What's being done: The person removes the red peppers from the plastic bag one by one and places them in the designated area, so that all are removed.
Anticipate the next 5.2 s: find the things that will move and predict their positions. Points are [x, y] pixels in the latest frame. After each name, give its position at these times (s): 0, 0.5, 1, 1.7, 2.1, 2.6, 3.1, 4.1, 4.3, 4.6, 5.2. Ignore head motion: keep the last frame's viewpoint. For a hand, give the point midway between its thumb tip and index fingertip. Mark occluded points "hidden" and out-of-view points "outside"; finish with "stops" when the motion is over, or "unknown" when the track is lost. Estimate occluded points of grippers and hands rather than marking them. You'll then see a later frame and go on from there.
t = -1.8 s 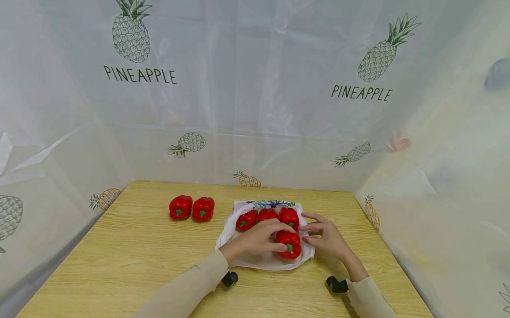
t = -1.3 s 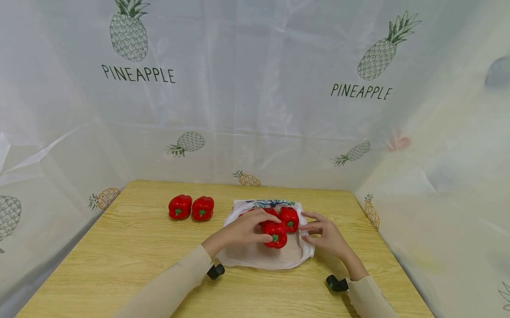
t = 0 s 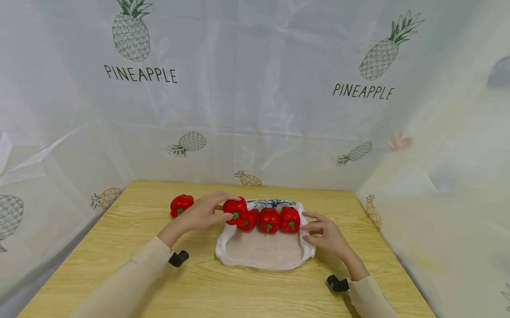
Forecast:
red bell pepper: [235, 211] [221, 204] [209, 200] [187, 190] [172, 190] [161, 193] [157, 202] [155, 206] stops
left hand: [236, 211] [220, 204] [208, 200] [186, 190] [170, 188] [159, 192] [156, 200] [152, 205] [151, 205] [151, 205] [151, 199]

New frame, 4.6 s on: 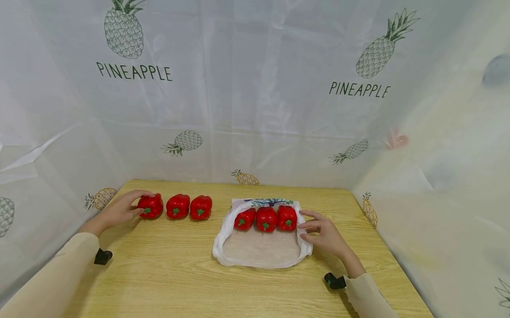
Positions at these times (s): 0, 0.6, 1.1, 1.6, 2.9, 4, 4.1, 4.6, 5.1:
left hand: [146, 205] [146, 199] [168, 197] [206, 207] [245, 225] [245, 222] stops

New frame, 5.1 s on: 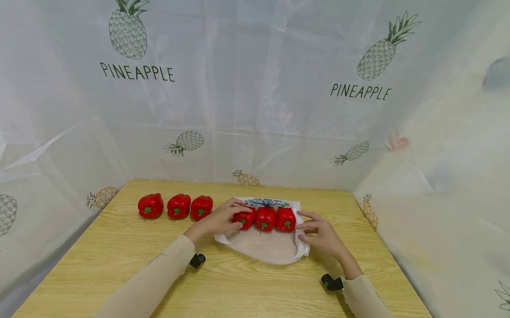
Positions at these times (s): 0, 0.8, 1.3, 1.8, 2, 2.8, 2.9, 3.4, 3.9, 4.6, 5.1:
red bell pepper: [244, 218] [245, 220] [243, 218] [234, 214] [224, 214] [195, 224] [194, 225] [195, 230] [194, 233] stops
left hand: [247, 221] [246, 220] [245, 218] [234, 216] [223, 216] [194, 226] [193, 228] [193, 233] [193, 235] stops

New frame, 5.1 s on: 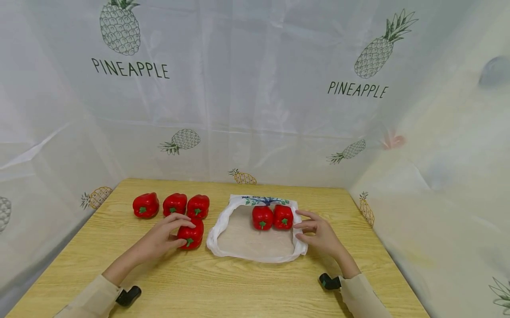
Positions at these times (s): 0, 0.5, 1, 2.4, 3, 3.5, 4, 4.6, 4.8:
left hand: [188, 239] [189, 239] [186, 233] [242, 226] [258, 225] [263, 222] stops

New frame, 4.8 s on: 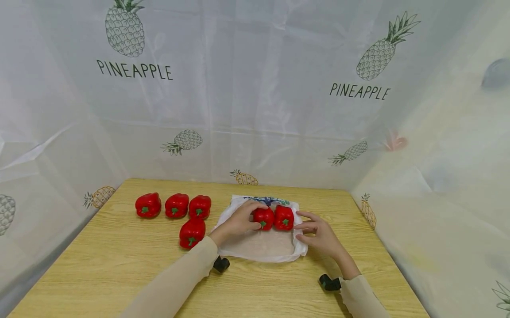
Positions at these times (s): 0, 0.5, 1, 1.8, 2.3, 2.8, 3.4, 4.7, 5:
red bell pepper: [264, 218] [264, 219] [261, 220] [250, 214] [239, 207] [215, 204] [188, 205] [165, 224] [166, 229]
left hand: [266, 219] [266, 219] [263, 220] [252, 215] [239, 209] [214, 206] [187, 207] [163, 228] [164, 231]

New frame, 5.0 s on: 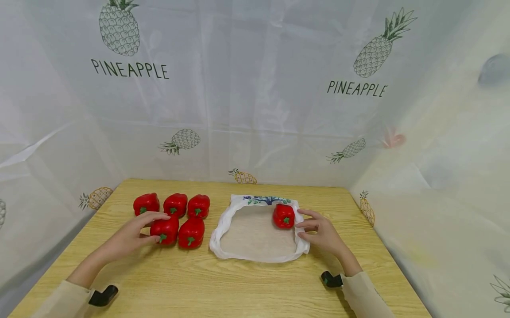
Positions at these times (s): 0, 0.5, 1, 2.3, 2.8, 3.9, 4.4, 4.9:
left hand: [163, 232] [163, 234] [162, 234] [160, 228] [183, 218] [246, 223] [260, 223] [272, 221]

